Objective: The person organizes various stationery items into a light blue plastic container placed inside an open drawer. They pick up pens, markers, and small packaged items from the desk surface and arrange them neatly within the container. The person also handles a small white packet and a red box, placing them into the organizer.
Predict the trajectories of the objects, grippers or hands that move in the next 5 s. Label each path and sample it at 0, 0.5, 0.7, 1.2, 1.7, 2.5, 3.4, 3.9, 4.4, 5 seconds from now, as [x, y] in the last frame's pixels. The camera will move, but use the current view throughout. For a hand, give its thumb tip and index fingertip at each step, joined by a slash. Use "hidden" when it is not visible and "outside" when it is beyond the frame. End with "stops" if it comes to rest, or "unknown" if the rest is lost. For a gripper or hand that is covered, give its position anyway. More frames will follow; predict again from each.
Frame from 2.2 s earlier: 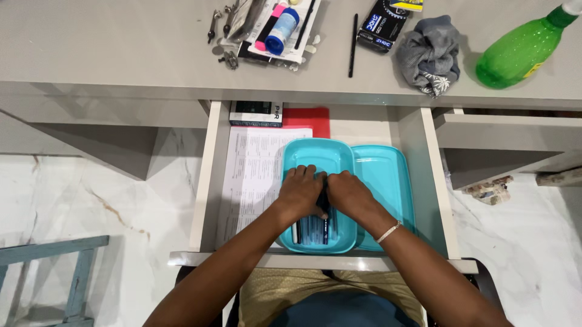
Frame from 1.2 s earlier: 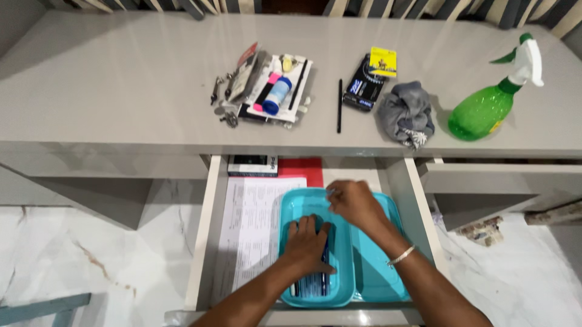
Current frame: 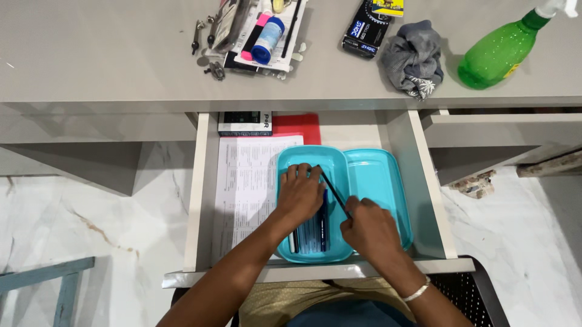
black pencil: [335, 193] [329, 199] [327, 204] [328, 198] [328, 198] [328, 198] [328, 198] [328, 205] [330, 208] [335, 198]
black pencil: [291, 29] [291, 29] [291, 29] [291, 29] [305, 24] [319, 25] [334, 187] [332, 203] [334, 206] [339, 196]
white printed packet: [276, 31] [276, 31] [276, 31] [276, 31] [276, 31] [300, 38] stops
left hand: [324, 185]/[319, 169] [333, 219]/[334, 182] [335, 220]/[332, 192] [332, 234]/[335, 187] [333, 234]/[336, 187] [333, 234]/[336, 186] [326, 223]/[328, 177] [325, 194]/[331, 163] [328, 230]/[338, 168] [323, 234]/[335, 169]
right hand: [351, 221]/[351, 210] [347, 208]/[345, 197] [351, 182]/[351, 170] [300, 66]/[301, 45] [298, 54]/[296, 50] [322, 56]/[321, 51] [345, 224]/[345, 216] [343, 231]/[343, 228] [358, 158]/[357, 151] [345, 102]/[349, 96]

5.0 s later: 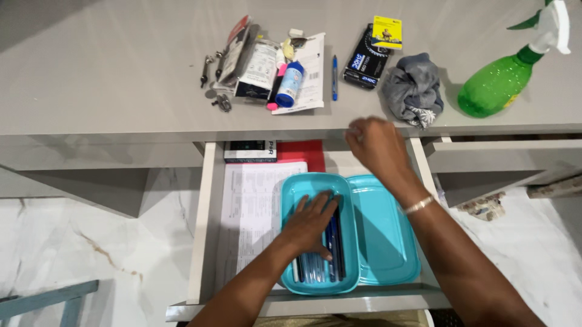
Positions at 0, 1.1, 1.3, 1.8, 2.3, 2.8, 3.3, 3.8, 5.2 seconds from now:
blue ballpoint pen: [335, 78] [327, 242] [327, 247] [326, 249] hidden hidden hidden hidden hidden
left hand: [328, 265]/[339, 197] [316, 234]/[316, 202] [319, 237]/[317, 206] [323, 261]/[327, 205] [302, 244]/[304, 206] [310, 264]/[315, 206] [307, 262]/[320, 206] [308, 263]/[321, 202] [302, 260]/[319, 194]
right hand: [348, 134]/[351, 128] [340, 267]/[341, 259] [334, 270]/[341, 263] [347, 244]/[347, 233] [340, 237]/[323, 213] [339, 246]/[320, 217] [335, 244]/[321, 216] [332, 261]/[318, 216] [322, 279]/[313, 221]

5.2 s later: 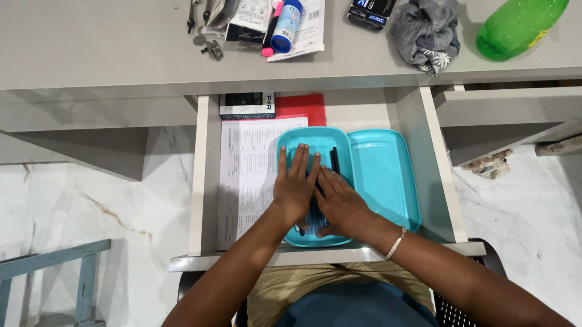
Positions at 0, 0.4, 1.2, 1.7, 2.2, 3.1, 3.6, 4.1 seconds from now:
bunch of blue pens: [315, 209] [313, 210] [316, 197] stops
pink and black highlighter: [272, 31] [272, 31] [272, 31] [272, 31] [272, 31] [272, 31] [280, 28] [301, 26]
blue and white glue bottle: [286, 25] [286, 25] [286, 25] [286, 25] [286, 25] outside [254, 31] [254, 31]
left hand: [301, 220]/[319, 153] [304, 223]/[317, 151] [295, 234]/[296, 166] [327, 168]/[301, 114] [300, 126]/[285, 102] [298, 120]/[284, 103] [293, 122]/[280, 103] [281, 117]/[269, 101]
right hand: [322, 238]/[313, 182] [317, 242]/[308, 181] [337, 235]/[332, 165] [329, 185]/[337, 129] [291, 63]/outside [311, 24]/[310, 11] [278, 45]/[300, 23] [319, 42]/[330, 35]

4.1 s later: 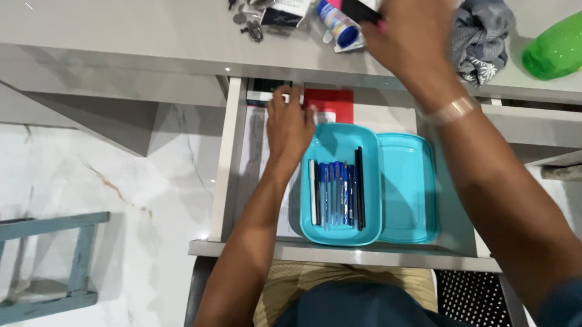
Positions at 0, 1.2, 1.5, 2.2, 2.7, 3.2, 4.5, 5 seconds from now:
pink and black highlighter: [358, 11] [330, 230] [331, 232] [336, 237] stops
blue and white glue bottle: [337, 23] [337, 23] [337, 23] [337, 23] [348, 77] [333, 149] [337, 150] [337, 150]
small metal clip: [254, 31] [254, 31] [254, 31] [254, 31] [254, 31] [254, 31] [254, 31] [259, 43]
left hand: [311, 109]/[300, 90] [318, 116]/[308, 100] [321, 118]/[309, 101] [313, 135]/[311, 126] [306, 132]/[313, 126] [310, 133]/[313, 129] [321, 137]/[308, 124] [318, 132]/[305, 121]
right hand: [369, 31]/[382, 25] [347, 238]/[336, 234] [345, 238]/[338, 229] [339, 51]/[351, 13] [352, 105]/[351, 65] [345, 159]/[337, 137] [286, 45]/[283, 26] [269, 77]/[265, 61]

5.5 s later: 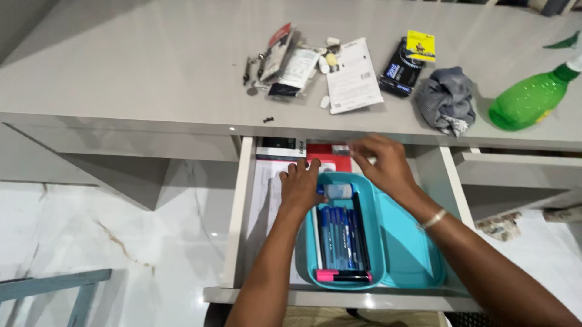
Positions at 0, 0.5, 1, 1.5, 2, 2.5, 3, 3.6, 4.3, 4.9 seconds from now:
small metal clip: [341, 149] [344, 177] hidden hidden hidden hidden hidden [332, 187] stops
metal nail clipper: [247, 70] [247, 70] [247, 70] [247, 70] [231, 67] [230, 59] [354, 176] [343, 187] [341, 188] [336, 185]
left hand: [323, 200]/[315, 163] [324, 200]/[319, 172] [328, 203]/[321, 166] [332, 197]/[334, 175] [339, 204]/[337, 176] [329, 188]/[327, 163] [313, 178]/[310, 166] [321, 190]/[317, 170] [312, 202]/[321, 183] [313, 205]/[317, 191]
right hand: [353, 155]/[350, 144] [353, 177]/[351, 175] [356, 183]/[353, 177] [293, 125]/[289, 115] [230, 90]/[227, 83] [249, 66]/[240, 65] [370, 180]/[366, 175] [356, 186]/[352, 182] [350, 200]/[346, 186] [349, 211]/[341, 192]

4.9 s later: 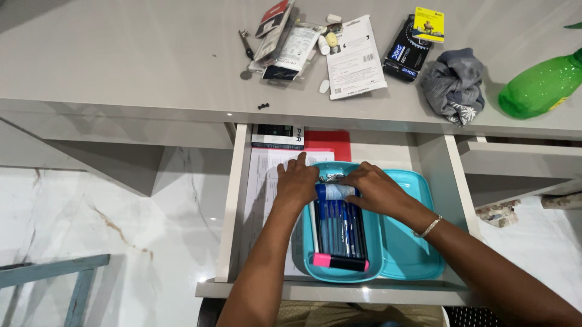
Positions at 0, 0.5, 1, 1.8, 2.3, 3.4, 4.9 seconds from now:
pink and black highlighter: [340, 263] [340, 263] [334, 261] [339, 201] [348, 182] [327, 187] [329, 185]
left hand: [311, 196]/[316, 181] [304, 196]/[304, 186] [305, 198]/[306, 186] [312, 202]/[312, 186] [326, 238]/[315, 169] [324, 228]/[304, 200] [324, 232]/[309, 186]
right hand: [348, 203]/[340, 183] [346, 205]/[343, 190] [339, 271]/[334, 258] [342, 210]/[344, 200] [346, 189]/[348, 178] [337, 190]/[325, 180] [355, 187]/[343, 183]

